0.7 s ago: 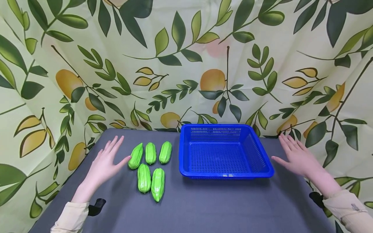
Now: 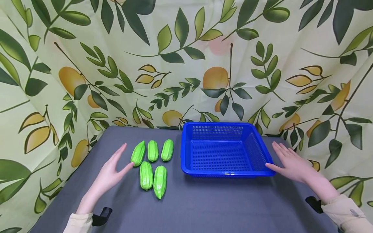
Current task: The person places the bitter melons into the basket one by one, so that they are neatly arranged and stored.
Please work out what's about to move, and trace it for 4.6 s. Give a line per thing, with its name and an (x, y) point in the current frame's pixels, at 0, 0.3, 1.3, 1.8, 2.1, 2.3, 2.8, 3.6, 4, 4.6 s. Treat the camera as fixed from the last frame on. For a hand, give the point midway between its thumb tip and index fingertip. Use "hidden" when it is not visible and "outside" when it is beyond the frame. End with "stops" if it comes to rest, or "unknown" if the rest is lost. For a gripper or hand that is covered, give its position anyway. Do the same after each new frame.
green bitter melon: (146, 176) (146, 176) (146, 176) (146, 176) (146, 176) (146, 174) (145, 173) (140, 163) (141, 148) (140, 140)
left hand: (130, 155) (132, 160) (136, 171) (141, 173) (142, 175) (144, 175) (144, 175) (140, 164) (141, 151) (140, 141)
right hand: (273, 155) (272, 158) (269, 164) (269, 164) unknown

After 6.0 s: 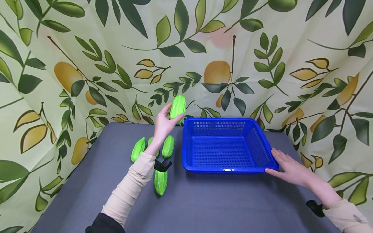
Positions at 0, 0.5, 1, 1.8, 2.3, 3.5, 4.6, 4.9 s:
green bitter melon: (178, 109) (195, 105) (208, 103) (204, 120) (204, 126) (204, 137) (200, 144) (201, 145)
left hand: (179, 109) (197, 104) (209, 102) (207, 118) (208, 125) (207, 138) (202, 145) (203, 144)

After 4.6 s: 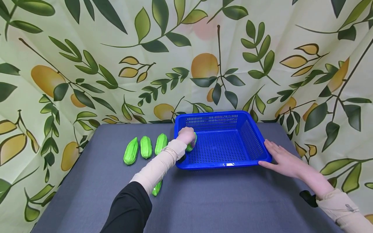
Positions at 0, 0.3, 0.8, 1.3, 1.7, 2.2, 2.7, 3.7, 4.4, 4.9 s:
left hand: (195, 142) (195, 141) (199, 126) (200, 116) (187, 113) (163, 114) (151, 128) (144, 159) (147, 172) (148, 178)

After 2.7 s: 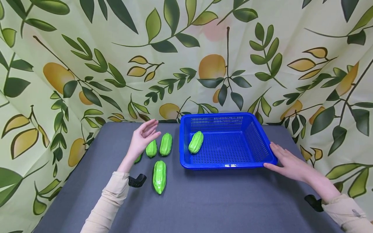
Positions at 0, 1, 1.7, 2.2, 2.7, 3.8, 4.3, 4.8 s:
green bitter melon: (160, 177) (160, 177) (160, 177) (160, 177) (160, 174) (161, 173) (157, 167) (154, 157)
left hand: (158, 127) (150, 157) (153, 170) (153, 176) (157, 179) (162, 177) (158, 171) (154, 161)

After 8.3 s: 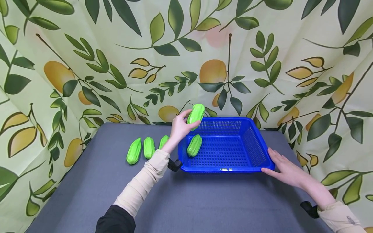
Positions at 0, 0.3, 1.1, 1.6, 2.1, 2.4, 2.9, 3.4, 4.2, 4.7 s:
green bitter melon: (196, 116) (199, 113) (209, 114) (210, 122) (213, 131) (213, 132) (211, 136) (211, 137) (207, 140) (206, 141)
left hand: (198, 115) (202, 112) (212, 113) (214, 122) (217, 130) (217, 132) (214, 136) (214, 138) (209, 144) (211, 141)

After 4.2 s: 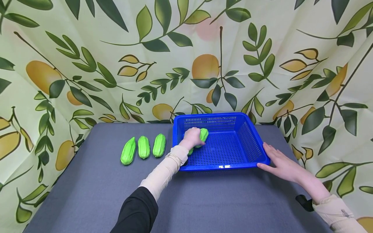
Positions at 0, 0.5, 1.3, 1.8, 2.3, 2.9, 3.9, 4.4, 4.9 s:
left hand: (204, 141) (206, 138) (212, 120) (202, 114) (185, 112) (157, 122) (129, 132) (121, 137) (118, 142)

